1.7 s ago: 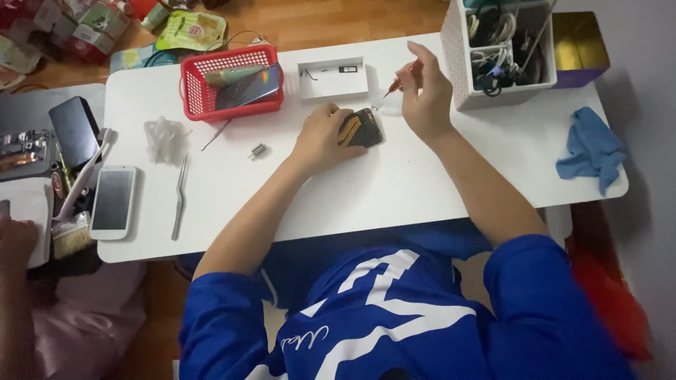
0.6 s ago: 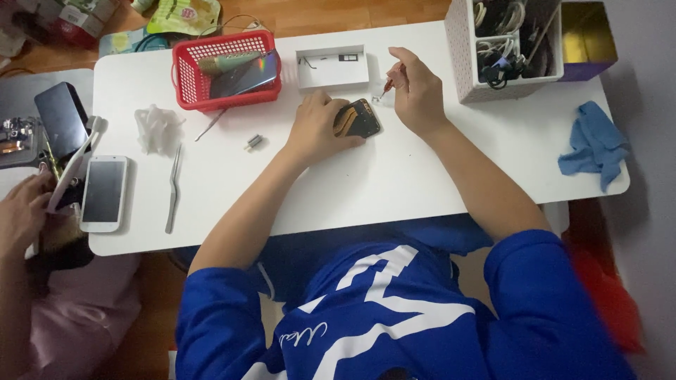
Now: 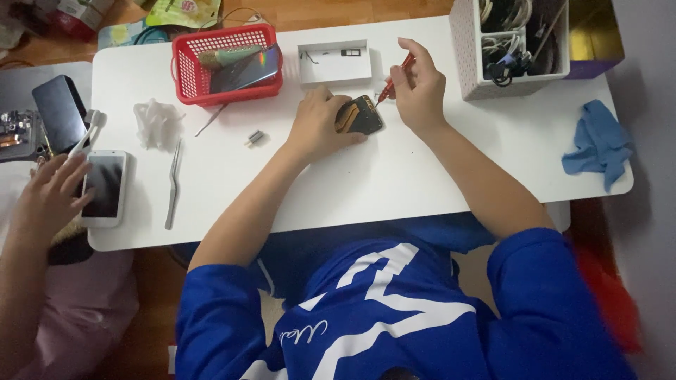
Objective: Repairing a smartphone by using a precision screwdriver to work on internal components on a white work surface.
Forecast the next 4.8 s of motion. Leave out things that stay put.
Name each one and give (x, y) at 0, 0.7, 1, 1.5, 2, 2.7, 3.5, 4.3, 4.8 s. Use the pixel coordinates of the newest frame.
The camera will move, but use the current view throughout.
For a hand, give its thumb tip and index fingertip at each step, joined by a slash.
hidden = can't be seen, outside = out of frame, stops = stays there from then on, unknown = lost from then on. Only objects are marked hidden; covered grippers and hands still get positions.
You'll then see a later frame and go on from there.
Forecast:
red precision screwdriver: (394, 80) (395, 82) (395, 81) (395, 81) (394, 83) (387, 94) (381, 91) (378, 88) (384, 89)
right hand: (395, 68)/(399, 45) (395, 69)/(397, 46) (395, 69)/(398, 47) (397, 69)/(398, 47) (396, 69)/(397, 48) (368, 88)/(377, 74) (380, 84)/(373, 56) (380, 84)/(372, 51) (367, 89)/(373, 70)

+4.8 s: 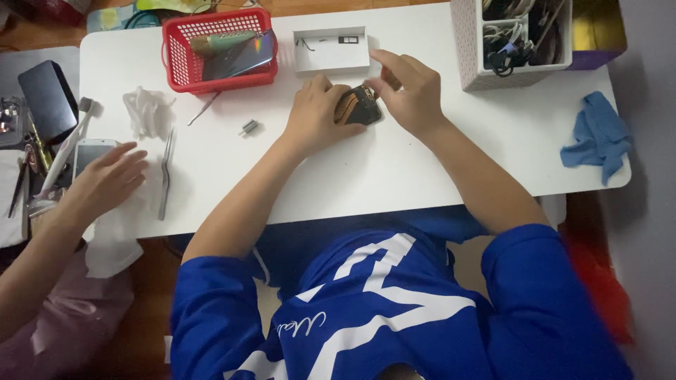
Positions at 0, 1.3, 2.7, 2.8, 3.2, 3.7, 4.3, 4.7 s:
opened black smartphone with orange flex cables: (355, 107) (358, 119) stops
red precision screwdriver: (383, 78) (395, 67) (399, 63) (400, 64) (390, 72) stops
left hand: (362, 130)/(349, 92) (334, 96)/(323, 101) (367, 142)/(343, 105) stops
right hand: (366, 78)/(373, 57) (400, 48)/(405, 32) (412, 39)/(418, 27) (411, 37)/(420, 25) (400, 47)/(405, 40) stops

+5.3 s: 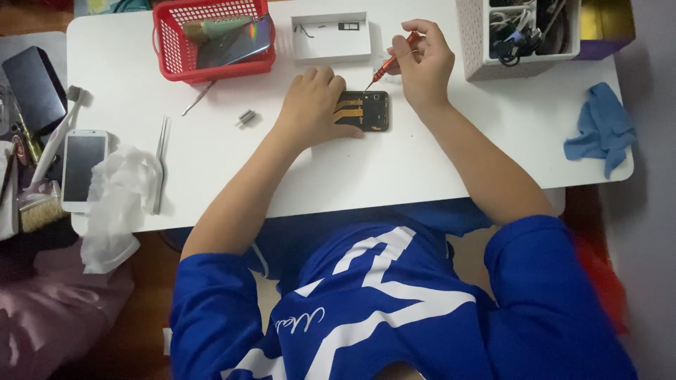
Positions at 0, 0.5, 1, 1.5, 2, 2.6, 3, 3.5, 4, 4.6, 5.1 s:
red precision screwdriver: (389, 63) (387, 64) (375, 77) (371, 76) (372, 78) (371, 75) (370, 76) (372, 75) (373, 77) (374, 73) (391, 58)
right hand: (397, 38)/(402, 29) (392, 42)/(399, 30) (378, 60)/(370, 43) (377, 60)/(367, 32) (371, 61)/(366, 40) (377, 64)/(370, 28) (376, 66)/(363, 36) (373, 63)/(367, 39) (363, 63)/(371, 34) (373, 64)/(366, 31) (391, 46)/(402, 18)

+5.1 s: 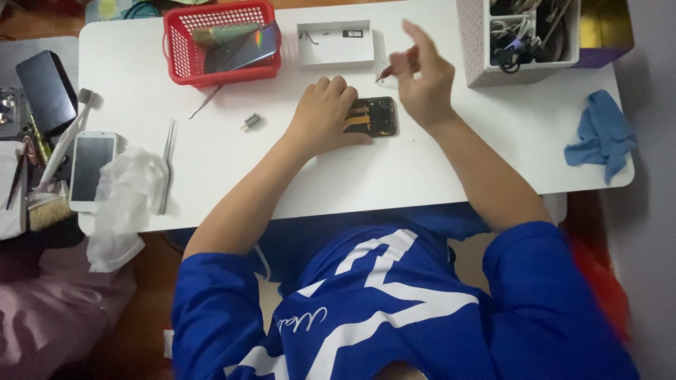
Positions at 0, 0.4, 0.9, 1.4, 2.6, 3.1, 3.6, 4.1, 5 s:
red precision screwdriver: (395, 65) (401, 60) (393, 65) (394, 63) (406, 64) (406, 65) (405, 66) (392, 79) (386, 78)
right hand: (395, 54)/(406, 27) (407, 43)/(410, 29) (396, 51)/(395, 40) (397, 49)/(399, 36) (414, 45)/(412, 32) (414, 47)/(411, 32) (411, 46)/(410, 32) (386, 60)/(388, 39) (390, 61)/(382, 36)

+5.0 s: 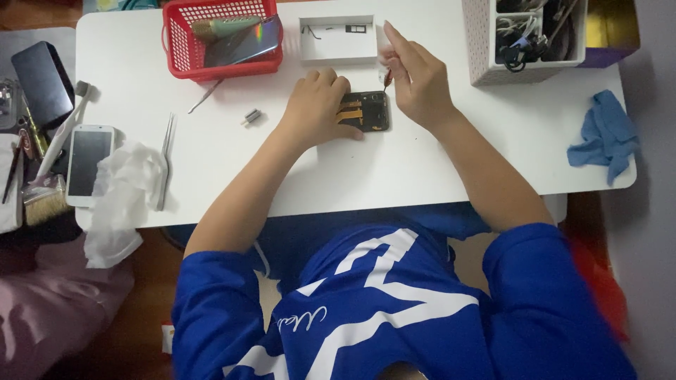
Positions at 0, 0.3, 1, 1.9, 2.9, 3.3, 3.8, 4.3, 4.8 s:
red precision screwdriver: (390, 74) (389, 74) (390, 73) (393, 74) (397, 60) (399, 57) (401, 59) (404, 62) (402, 69)
right hand: (394, 56)/(387, 30) (394, 57)/(386, 26) (393, 55)/(383, 29) (384, 60)/(386, 41) (399, 49)/(401, 30) (405, 44)/(411, 27) (404, 44)/(418, 15) (401, 49)/(412, 19) (399, 52)/(401, 25)

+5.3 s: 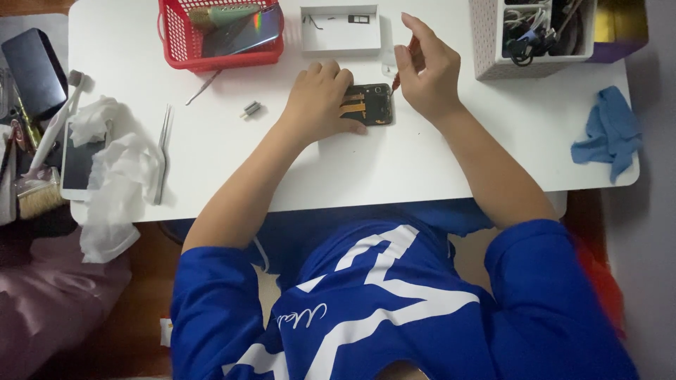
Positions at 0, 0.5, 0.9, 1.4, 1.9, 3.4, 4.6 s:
red precision screwdriver: (405, 65) (404, 68) (402, 70) (401, 71) (401, 72) (397, 81) (396, 83)
right hand: (402, 46)/(401, 21) (400, 48)/(400, 22) (397, 50)/(396, 27) (396, 52)/(392, 32) (394, 51)/(393, 31) (386, 62)/(384, 56) (384, 65)/(384, 57)

